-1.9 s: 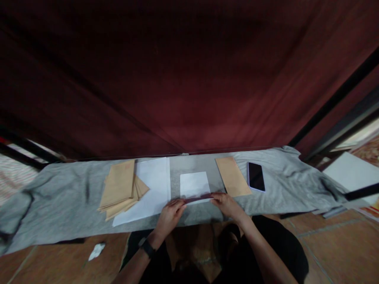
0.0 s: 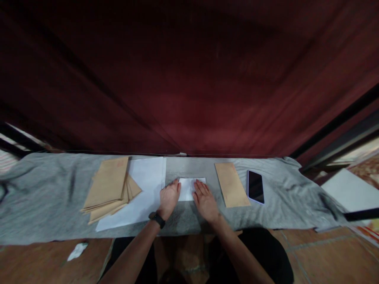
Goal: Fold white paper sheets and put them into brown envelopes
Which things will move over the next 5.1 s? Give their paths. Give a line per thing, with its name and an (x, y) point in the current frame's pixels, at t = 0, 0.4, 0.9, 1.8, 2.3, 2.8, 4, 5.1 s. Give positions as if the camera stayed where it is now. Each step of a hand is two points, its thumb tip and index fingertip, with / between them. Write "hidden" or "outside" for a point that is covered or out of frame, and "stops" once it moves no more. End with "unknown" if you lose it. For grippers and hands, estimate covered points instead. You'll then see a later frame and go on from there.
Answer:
left hand: (179, 184)/(178, 184) (177, 184)/(175, 183) (192, 198)/(189, 185) (188, 198)/(186, 185) (188, 198)/(186, 185) (185, 198)/(184, 185) (187, 193)/(184, 181) (191, 196)/(186, 181)
right hand: (194, 195)/(193, 184) (193, 197)/(195, 184) (197, 197)/(195, 185) (201, 194)/(205, 184) (201, 192)/(205, 183) (193, 190)/(195, 181) (206, 193)/(207, 183) (204, 180)/(207, 172)

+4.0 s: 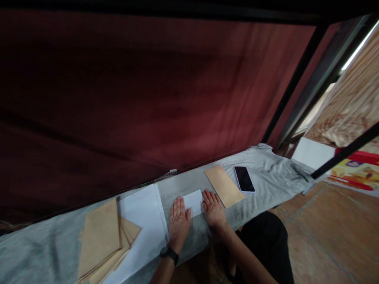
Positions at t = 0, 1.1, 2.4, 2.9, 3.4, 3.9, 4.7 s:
left hand: (188, 210)/(182, 200) (193, 212)/(184, 200) (200, 205)/(199, 194) (187, 215)/(182, 202) stops
right hand: (205, 203)/(203, 194) (200, 191)/(200, 182) (203, 218)/(199, 206) (202, 216)/(200, 203) (200, 210)/(199, 198) (198, 205)/(198, 195) (195, 220)/(193, 206)

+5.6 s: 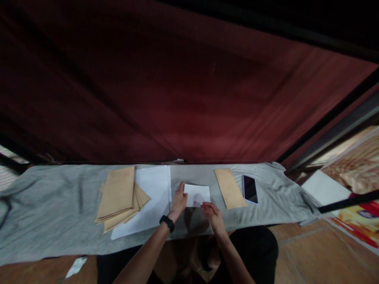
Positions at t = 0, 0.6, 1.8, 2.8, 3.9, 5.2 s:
left hand: (184, 195)/(182, 183) (183, 197)/(181, 186) (192, 203)/(193, 190) (199, 210)/(197, 195) (192, 217)/(190, 202) (193, 201)/(191, 189)
right hand: (206, 204)/(201, 205) (201, 202)/(202, 191) (193, 200)/(193, 190) (207, 196)/(207, 186) (205, 215)/(207, 200) (201, 198)/(205, 189)

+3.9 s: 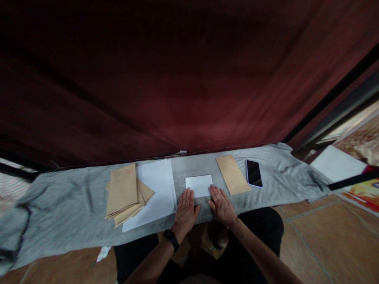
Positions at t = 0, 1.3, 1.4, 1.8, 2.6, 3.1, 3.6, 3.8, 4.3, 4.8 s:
left hand: (197, 206)/(193, 192) (196, 191)/(193, 180) (196, 191)/(192, 179) (198, 191)/(193, 179) (199, 191)/(193, 180) (195, 192)/(193, 181) (195, 194)/(193, 183) (204, 191)/(202, 182) (196, 192)/(194, 182) (195, 194)/(190, 182)
right hand: (209, 202)/(209, 189) (204, 187)/(207, 178) (204, 187)/(208, 177) (203, 187)/(207, 177) (206, 187)/(208, 178) (200, 189)/(202, 180) (205, 189)/(208, 179) (206, 189)/(207, 179) (202, 187)/(203, 178) (205, 186)/(207, 177)

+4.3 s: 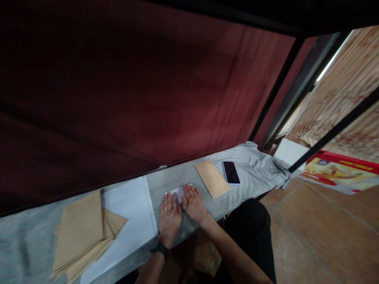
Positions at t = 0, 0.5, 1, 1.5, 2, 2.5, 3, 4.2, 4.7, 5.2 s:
folded white paper sheet: (180, 199) (180, 199) (180, 198) (180, 197) (181, 199) (181, 200) (176, 189) (180, 200) stops
left hand: (178, 207)/(175, 195) (176, 208)/(170, 197) (187, 199)/(185, 189) (176, 204)/(173, 192) (176, 206)/(170, 195) (181, 211)/(172, 199) (176, 200)/(181, 200) (188, 205)/(185, 193) (186, 207)/(181, 194) (179, 206)/(176, 193)
right hand: (183, 199)/(184, 189) (187, 197)/(188, 187) (189, 198)/(188, 188) (184, 201)/(183, 190) (192, 203)/(194, 192) (193, 195)/(192, 195) (194, 187)/(192, 189) (194, 196)/(193, 196) (194, 197)/(194, 190) (189, 207)/(189, 195)

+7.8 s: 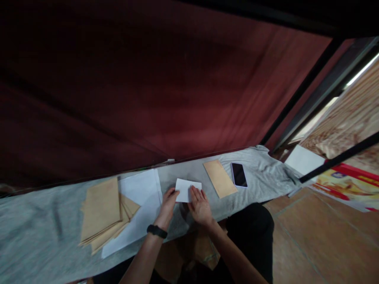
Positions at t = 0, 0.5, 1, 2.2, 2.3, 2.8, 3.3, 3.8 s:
folded white paper sheet: (188, 191) (194, 185) (192, 192) stops
left hand: (181, 190)/(178, 190) (187, 194)/(185, 189) (179, 192)/(174, 180) (194, 203)/(190, 192) (191, 204)/(190, 192) (190, 205)/(191, 192) (189, 202)/(185, 190) (189, 199)/(184, 188)
right hand: (190, 203)/(190, 189) (199, 189)/(195, 188) (205, 194)/(205, 191) (196, 201)/(193, 191) (196, 200)/(193, 191) (187, 198)/(185, 190) (196, 198)/(196, 186) (196, 197)/(198, 186)

